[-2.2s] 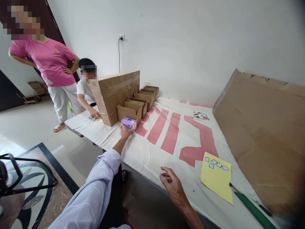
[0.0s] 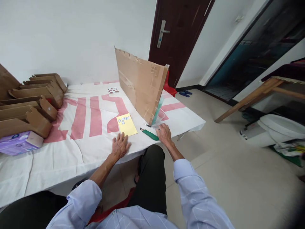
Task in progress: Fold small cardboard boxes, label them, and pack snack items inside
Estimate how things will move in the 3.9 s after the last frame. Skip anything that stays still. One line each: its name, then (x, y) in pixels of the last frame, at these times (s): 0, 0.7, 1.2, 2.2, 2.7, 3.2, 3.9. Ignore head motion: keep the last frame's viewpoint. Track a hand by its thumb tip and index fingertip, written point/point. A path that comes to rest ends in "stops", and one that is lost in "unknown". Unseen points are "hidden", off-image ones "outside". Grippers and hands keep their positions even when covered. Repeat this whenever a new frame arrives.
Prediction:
green utility knife: (150, 134) (150, 134) (150, 133) (134, 129) (125, 133) stops
left hand: (129, 143)/(129, 137) (129, 143)/(129, 137) (130, 143)/(130, 137) (113, 141)/(109, 134) (83, 159)/(76, 153) (77, 165)/(75, 163) (66, 171)/(69, 168)
right hand: (156, 130)/(156, 128) (167, 128)/(166, 129) (154, 135)/(154, 135) (141, 131)/(141, 127) (106, 140)/(105, 135) (108, 139)/(106, 136) (123, 138)/(121, 136)

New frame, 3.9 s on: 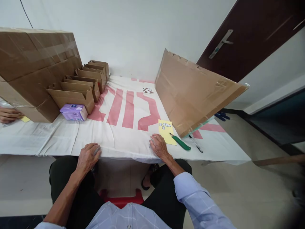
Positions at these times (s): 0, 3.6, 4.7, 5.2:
left hand: (99, 150)/(101, 148) (92, 145)/(95, 145) (134, 147)/(133, 145) (131, 148)/(129, 146)
right hand: (151, 140)/(149, 138) (148, 140)/(147, 140) (160, 132)/(159, 131) unknown

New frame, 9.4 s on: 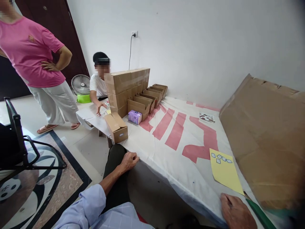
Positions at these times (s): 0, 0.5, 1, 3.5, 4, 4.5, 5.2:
small cardboard box with flaps: (116, 127) (116, 127) (131, 131) (176, 156) (176, 156) (159, 152) (151, 144)
bunch of blue-edged labels: hidden hidden hidden hidden (89, 124) (131, 140) (154, 149)
left hand: (137, 157)/(133, 161) (117, 133)/(114, 134) (127, 119)/(123, 116) unknown
right hand: (223, 195)/(220, 197) (223, 195)/(220, 197) (175, 165)/(172, 164) unknown

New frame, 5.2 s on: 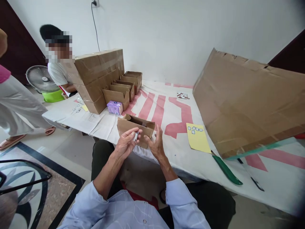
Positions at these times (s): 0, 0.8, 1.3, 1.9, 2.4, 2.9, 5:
bunch of blue-edged labels: (136, 136) (159, 145) (163, 144) (167, 148) (172, 149) stops
blue-edged white label: hidden hidden (174, 159) (178, 156) (182, 150) (181, 150) hidden
left hand: (137, 133)/(138, 128) (159, 144)/(157, 139) (166, 140)/(163, 137) (173, 144)/(169, 142) (178, 149)/(173, 149) (183, 153)/(174, 152) (176, 142)/(174, 149)
right hand: (146, 135)/(156, 124) (162, 148)/(158, 145) (176, 147)/(172, 147) (179, 144)/(175, 144) (194, 141)/(183, 140) (188, 143)/(179, 141) unknown

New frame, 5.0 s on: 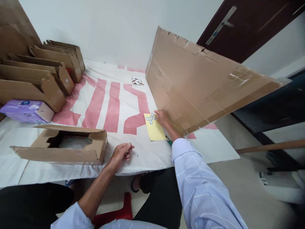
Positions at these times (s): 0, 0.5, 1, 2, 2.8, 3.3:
bunch of blue-edged labels: (129, 151) (124, 149) (131, 153) (130, 143) stops
blue-edged white label: hidden hidden hidden (142, 144) (148, 115) (150, 113)
left hand: (133, 144)/(133, 149) (123, 134)/(132, 139) (129, 133)/(142, 141) (136, 140)/(134, 142) (133, 142)/(133, 146) (131, 142)/(132, 146)

